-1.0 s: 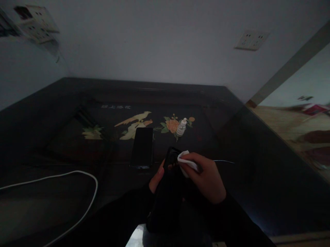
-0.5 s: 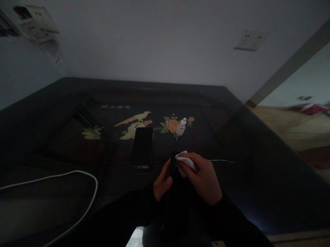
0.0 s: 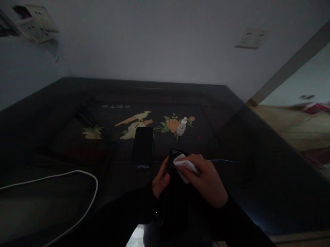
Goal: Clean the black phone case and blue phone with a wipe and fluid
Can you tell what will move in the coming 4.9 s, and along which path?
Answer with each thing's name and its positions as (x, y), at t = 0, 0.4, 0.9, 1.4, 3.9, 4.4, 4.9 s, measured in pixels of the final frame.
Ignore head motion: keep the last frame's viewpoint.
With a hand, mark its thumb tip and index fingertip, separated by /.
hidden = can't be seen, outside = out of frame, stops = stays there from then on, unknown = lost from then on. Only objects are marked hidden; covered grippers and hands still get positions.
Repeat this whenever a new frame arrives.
black phone case: (174, 192) (174, 194) (173, 194) (172, 194) hidden (164, 193) (166, 196)
white wipe: (183, 165) (184, 165) (184, 166) (184, 160) (180, 163) (179, 178) (182, 162)
right hand: (179, 167)/(175, 164) (179, 167)/(174, 163) (186, 169)/(177, 170) (186, 163)/(177, 159) (180, 166)/(174, 163) (179, 174)/(171, 175) (185, 164)/(176, 161)

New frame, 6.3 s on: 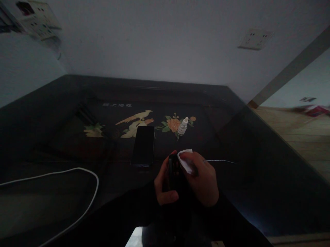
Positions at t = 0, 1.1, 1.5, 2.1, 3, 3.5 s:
black phone case: (175, 192) (176, 189) (176, 188) (176, 189) (171, 184) (170, 172)
white wipe: (186, 160) (183, 165) (181, 168) (182, 161) (189, 156) (191, 156)
left hand: (177, 193)/(175, 153) (176, 192)/(171, 150) (174, 191)/(171, 152) (172, 188)/(173, 152) (156, 164)/(167, 151) (157, 154)/(163, 146)
right hand: (185, 166)/(179, 158) (182, 173)/(177, 165) (180, 175)/(175, 168) (183, 168)/(175, 160) (189, 162)/(181, 157) (189, 159)/(184, 155)

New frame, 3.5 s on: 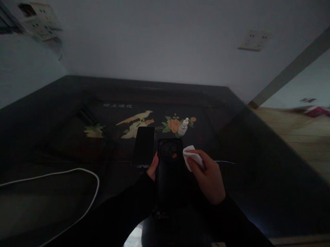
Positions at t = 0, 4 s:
white wipe: (191, 157) (158, 229)
right hand: (190, 159)/(185, 156) (157, 216)/(153, 215)

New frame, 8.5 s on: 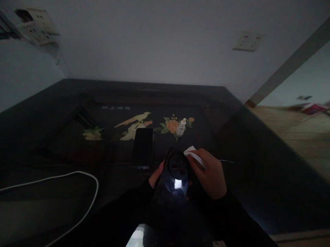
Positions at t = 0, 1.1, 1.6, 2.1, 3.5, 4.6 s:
black phone case: hidden hidden hidden (172, 205) (163, 187) (168, 197)
white wipe: (193, 155) (171, 193) (170, 195) (190, 157) (191, 162) (195, 157)
right hand: (190, 158)/(187, 157) (173, 191)/(164, 186) (174, 192)/(165, 187) (191, 162)/(184, 157) (189, 166)/(185, 160) (192, 160)/(185, 154)

